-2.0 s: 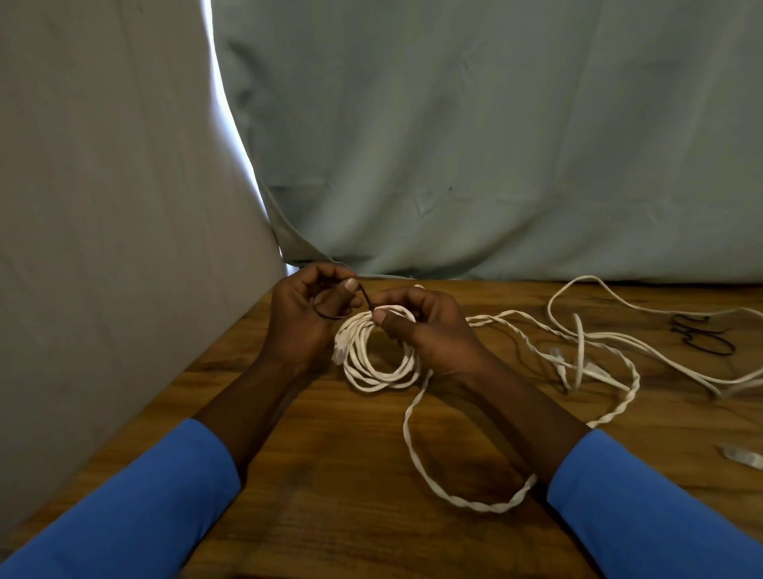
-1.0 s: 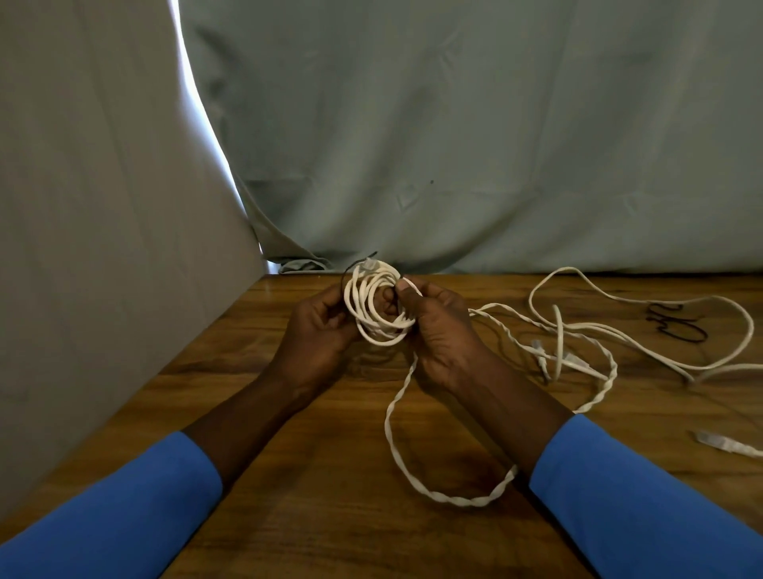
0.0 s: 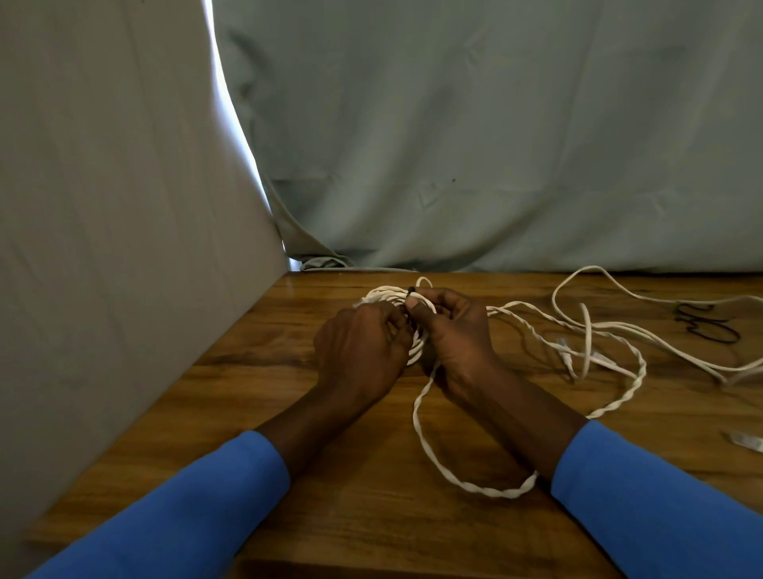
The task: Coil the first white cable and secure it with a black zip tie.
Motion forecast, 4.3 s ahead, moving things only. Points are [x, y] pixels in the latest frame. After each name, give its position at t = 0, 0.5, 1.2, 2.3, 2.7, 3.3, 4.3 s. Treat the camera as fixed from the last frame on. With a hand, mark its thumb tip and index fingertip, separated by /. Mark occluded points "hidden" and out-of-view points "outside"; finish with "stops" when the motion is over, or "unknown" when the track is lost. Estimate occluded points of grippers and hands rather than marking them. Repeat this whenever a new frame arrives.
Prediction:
coiled white cable: [403, 316] [406, 314] [392, 337] [400, 316] [412, 319] [413, 321] [401, 310]
black zip tie: [409, 295] [405, 288] [379, 303] [405, 292] [413, 299] [408, 296] [409, 282]
left hand: [407, 314]/[401, 329] [389, 297]/[397, 321] [361, 272]/[347, 285] [395, 318]/[405, 317] [384, 279]/[374, 287] [402, 302]/[399, 313] [412, 309]/[419, 304]
right hand: [407, 303]/[407, 295] [411, 289]/[406, 279] [393, 309]/[384, 302] [410, 290]/[399, 285] [414, 289]/[407, 287] [413, 292]/[401, 296] [413, 283]/[410, 277]

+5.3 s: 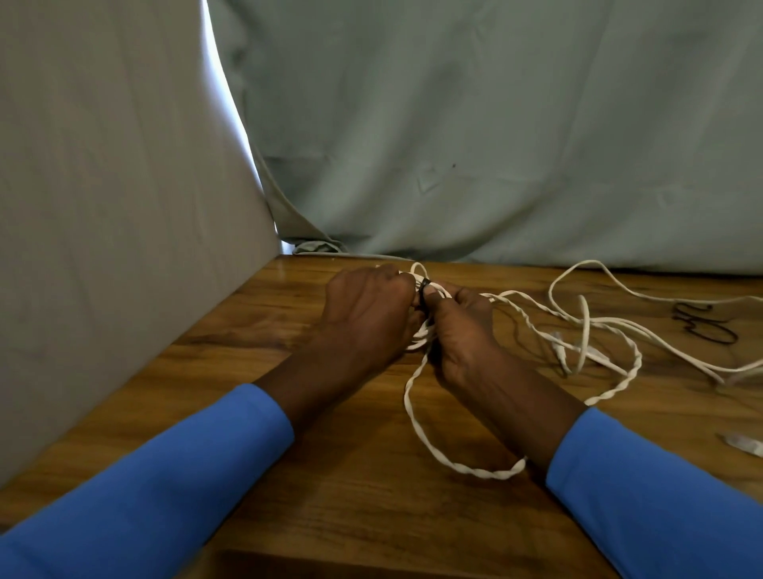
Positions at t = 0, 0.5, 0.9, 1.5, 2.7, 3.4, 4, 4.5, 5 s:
coiled white cable: [423, 308] [412, 301] [402, 305] [410, 303] [418, 252] [429, 262] [427, 259] [424, 246] [424, 242]
black zip tie: [424, 288] [408, 278] [392, 298] [409, 309] [416, 283] [425, 287] [426, 280] [418, 274] [418, 274]
left hand: [428, 296]/[414, 285] [400, 271]/[394, 273] [381, 290]/[387, 292] [400, 305]/[391, 309] [404, 274]/[399, 260] [403, 303]/[416, 283] [410, 288]/[415, 282] [404, 273]/[404, 264] [406, 277]/[408, 269]
right hand: [422, 293]/[419, 289] [416, 273]/[414, 277] [401, 305]/[400, 294] [412, 306]/[432, 289] [419, 273]/[436, 261] [426, 275]/[446, 272] [427, 272]/[436, 269] [424, 264]/[437, 253] [421, 264]/[443, 245]

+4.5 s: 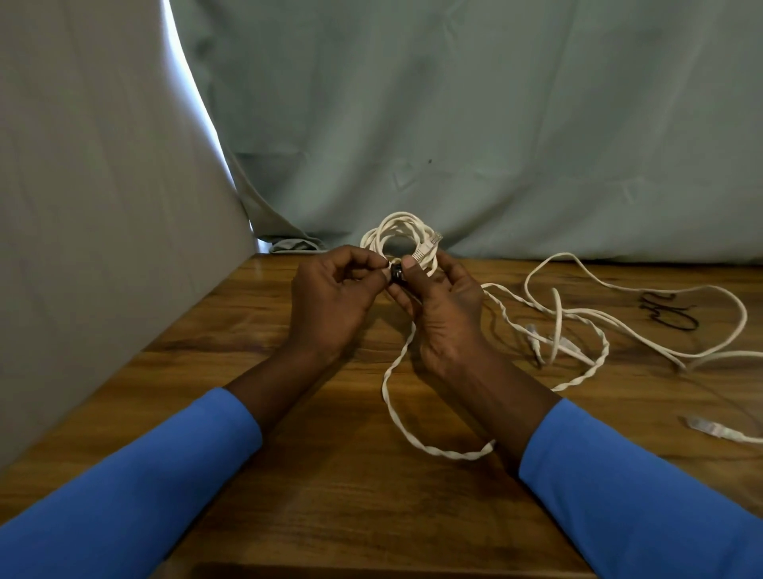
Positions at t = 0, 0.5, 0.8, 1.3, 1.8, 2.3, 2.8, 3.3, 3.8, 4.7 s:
coiled white cable: [401, 244] [401, 240] [385, 237] [392, 250] [372, 242] [382, 256] [365, 258] [381, 267] [378, 264] [370, 274]
black zip tie: [396, 272] [395, 272] [384, 275] [389, 274] [375, 280] [382, 281] [372, 287] [381, 291] [384, 283] [370, 299]
left hand: [381, 272]/[381, 263] [383, 275]/[386, 267] [377, 286]/[373, 278] [373, 286]/[375, 275] [375, 296]/[353, 277] [377, 302]/[372, 286] [371, 310]/[359, 287] [372, 283]/[357, 278] [388, 300]/[383, 268] [370, 321]/[357, 287]
right hand: [401, 262]/[414, 250] [398, 262]/[420, 242] [390, 267]/[407, 232] [390, 269]/[396, 255] [381, 273]/[394, 232] [385, 269]/[400, 251] [378, 274]/[383, 246] [383, 278]/[384, 260] [388, 273]/[386, 266] [375, 282]/[386, 260]

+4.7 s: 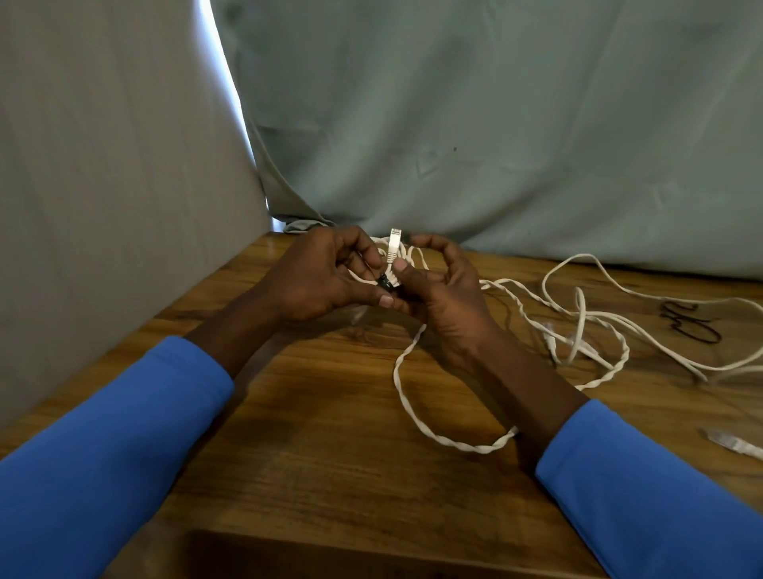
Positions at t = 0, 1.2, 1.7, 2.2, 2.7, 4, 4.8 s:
coiled white cable: [389, 258] [393, 273] [390, 265] [391, 269] [386, 273] [407, 274] [402, 266]
black zip tie: [386, 283] [406, 264] [397, 252] [398, 259] [395, 266] [407, 265] [401, 258]
left hand: [384, 305]/[374, 270] [392, 279]/[393, 258] [388, 266]/[383, 247] [387, 272]/[384, 251] [385, 274]/[378, 258] [397, 259]/[398, 253] [408, 273]/[389, 233]
right hand: [394, 266]/[405, 244] [400, 282]/[413, 259] [406, 272]/[404, 251] [403, 275]/[402, 264] [399, 284]/[404, 260] [411, 273]/[417, 261] [417, 259]/[422, 250]

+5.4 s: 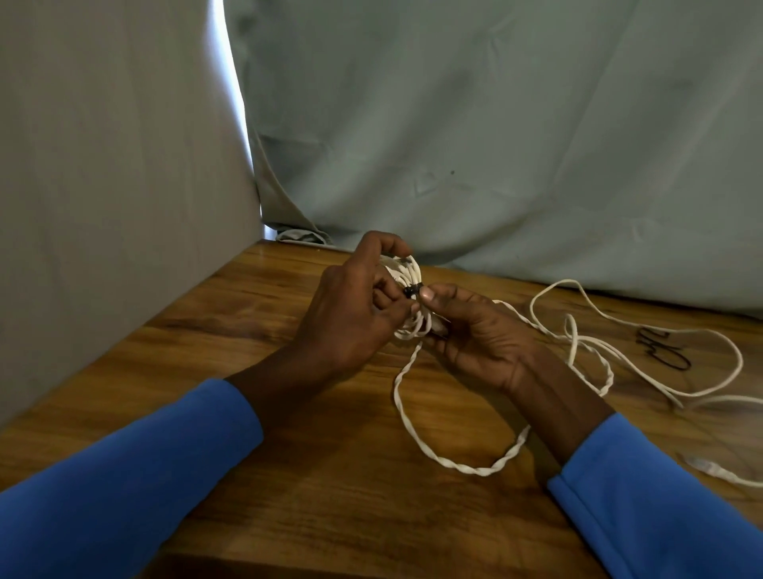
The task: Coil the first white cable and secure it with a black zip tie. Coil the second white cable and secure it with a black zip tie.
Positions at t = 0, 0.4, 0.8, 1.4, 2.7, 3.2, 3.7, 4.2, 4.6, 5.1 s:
coiled white cable: [408, 298] [430, 307] [423, 305] [418, 318] [429, 320] [396, 317] [289, 274] [310, 268] stops
black zip tie: [411, 290] [419, 296] [417, 302] [410, 307] [408, 294] [394, 290] [272, 257] hidden hidden hidden
twisted white cable: [446, 463] [446, 463] [446, 463] [446, 463] [446, 463] [446, 463] [446, 463] [446, 463] [446, 463] [402, 465]
left hand: [416, 306]/[409, 252] [408, 302]/[417, 281] [406, 299]/[410, 296] [409, 314]/[397, 308] [402, 304]/[400, 288] [387, 312]/[391, 261] [270, 254]/[247, 272] [358, 253]/[335, 244] [412, 338]/[407, 313] [395, 281]/[397, 283]
right hand: [420, 301]/[410, 292] [425, 311]/[412, 293] [418, 316]/[413, 293] [411, 320]/[406, 299] [419, 300]/[416, 285] [404, 297]/[401, 284] [388, 307]/[384, 307] [458, 273]/[452, 279] [480, 306]/[475, 311] [456, 319]/[458, 333]

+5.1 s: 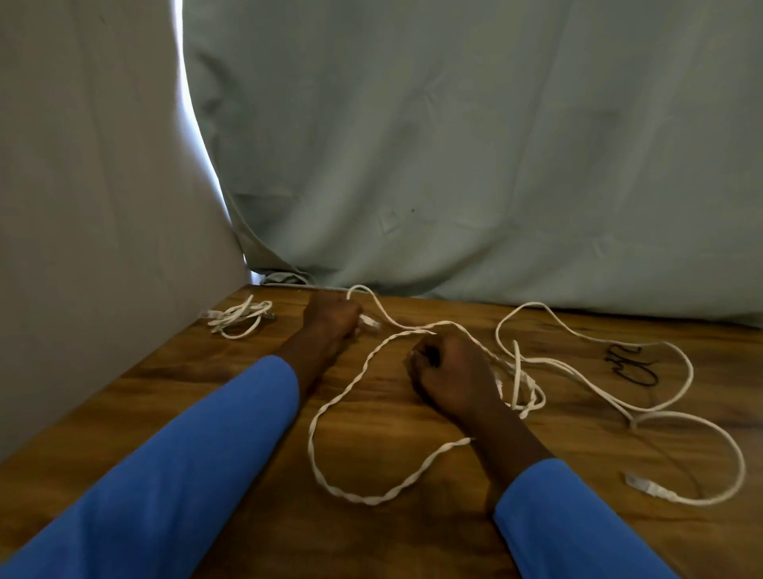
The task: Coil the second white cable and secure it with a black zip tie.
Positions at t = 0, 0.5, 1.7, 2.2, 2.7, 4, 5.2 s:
twisted white cable: [353, 497] outside outside [386, 426] [349, 392] [342, 313] [334, 413]
smooth white cable: [593, 384] [593, 384] [593, 384] [593, 384] [648, 391] [637, 411] [747, 443]
left hand: [358, 317]/[359, 318] [346, 333]/[337, 308] [295, 323]/[288, 311] [400, 425]/[376, 422] [342, 393]/[337, 400] [255, 281]/[269, 298] [318, 294]/[333, 283]
right hand: [410, 350]/[415, 362] [502, 271]/[490, 280] [488, 396]/[489, 394] [547, 344]/[534, 333] [527, 362]/[518, 344] [440, 363]/[436, 311] [390, 319]/[377, 315]

